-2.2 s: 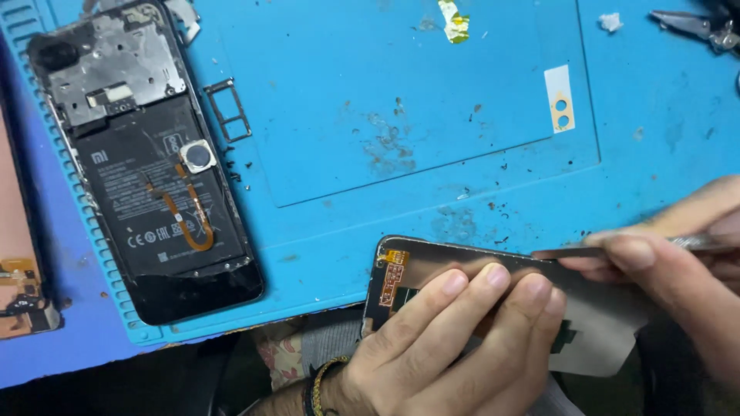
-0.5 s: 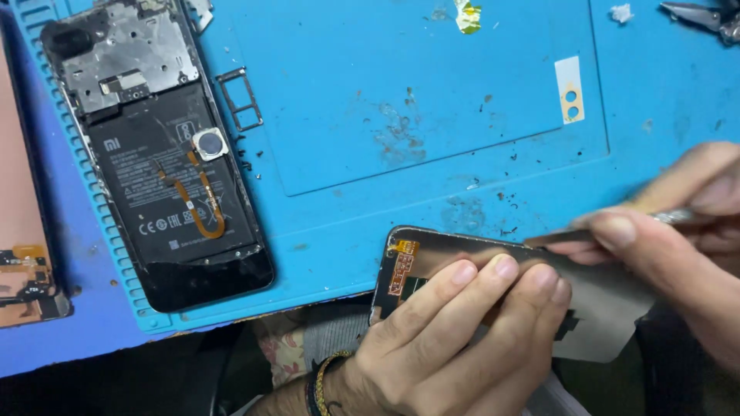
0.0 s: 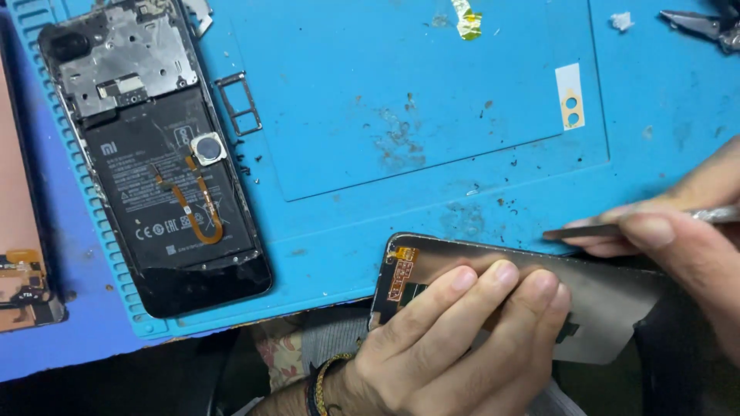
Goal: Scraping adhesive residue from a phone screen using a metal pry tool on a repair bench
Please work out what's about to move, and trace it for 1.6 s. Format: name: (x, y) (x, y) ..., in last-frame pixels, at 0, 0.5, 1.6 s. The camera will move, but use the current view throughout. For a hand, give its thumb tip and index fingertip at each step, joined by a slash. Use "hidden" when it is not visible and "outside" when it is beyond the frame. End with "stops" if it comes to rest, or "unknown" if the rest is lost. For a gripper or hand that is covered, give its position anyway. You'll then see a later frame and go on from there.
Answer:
phone screen with grey back and orange flex cable: (516, 300) (554, 331) (595, 309)
metal pry tool with flat blade: hidden (677, 222) (703, 230)
left hand: (546, 324)/(566, 297) (590, 334)/(604, 320) (621, 326)/(649, 304)

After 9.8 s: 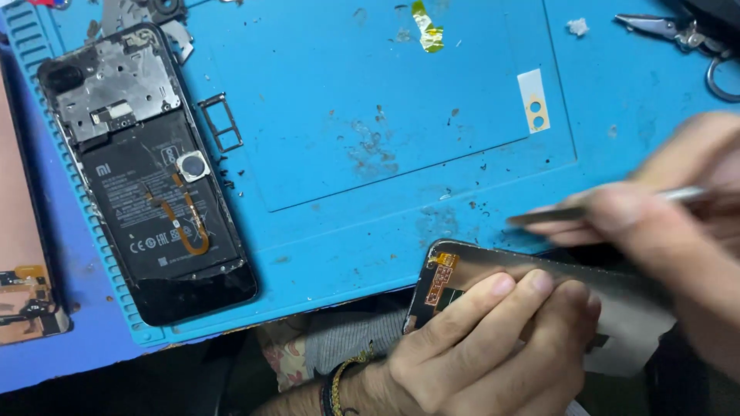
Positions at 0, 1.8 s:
phone screen with grey back and orange flex cable: (538, 312) (606, 367)
left hand: (581, 343)/(587, 316) (602, 352)/(632, 351)

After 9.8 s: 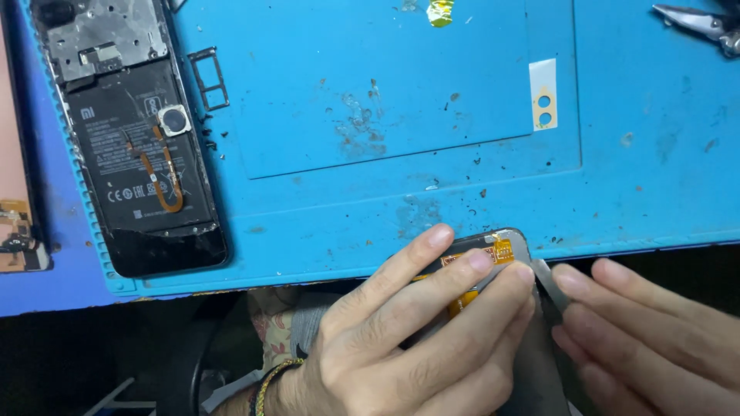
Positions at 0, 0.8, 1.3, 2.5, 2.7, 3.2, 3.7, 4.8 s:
phone screen with grey back and orange flex cable: (491, 350) (496, 353) (496, 352) (502, 353) (504, 358) (506, 356) (507, 356) (504, 351)
metal pry tool with flat blade: (576, 319) (575, 317) (566, 315) (574, 321) (574, 321) (577, 315) (573, 317) (571, 294)
left hand: (533, 314)/(520, 329) (528, 325)/(523, 333) (530, 321)/(527, 326) (524, 332)/(535, 322) (529, 324)/(537, 324) (530, 325)/(540, 314) (529, 329)/(543, 314) (530, 320)/(541, 313)
right hand: (581, 362)/(574, 303) (582, 356)/(573, 295) (583, 362)/(571, 301) (586, 359)/(579, 305) (590, 370)/(577, 310) (597, 365)/(578, 302) (592, 363)/(579, 303) (597, 354)/(574, 291)

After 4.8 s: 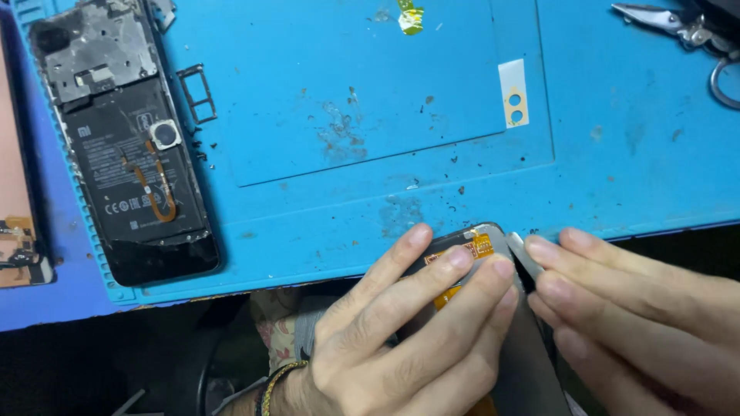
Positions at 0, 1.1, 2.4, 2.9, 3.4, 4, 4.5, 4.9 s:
phone screen with grey back and orange flex cable: (481, 344) (466, 358) (449, 371) (450, 366) (451, 364) (449, 364) (440, 362) (424, 403)
metal pry tool with flat blade: (552, 289) (556, 317) (558, 309) (556, 300) (550, 289) (553, 293) (609, 279) outside
left hand: (503, 314)/(516, 307) (496, 325)/(506, 326) (470, 348)/(494, 337) (480, 335)/(494, 331) (475, 339)/(496, 330) (476, 337)/(497, 330) (474, 329)/(487, 327) (473, 363)/(488, 366)
right hand: (580, 346)/(552, 285) (569, 370)/(554, 308) (571, 349)/(541, 291) (573, 344)/(541, 285) (569, 340)/(536, 286) (575, 345)/(540, 282) (619, 322)/(613, 288) outside

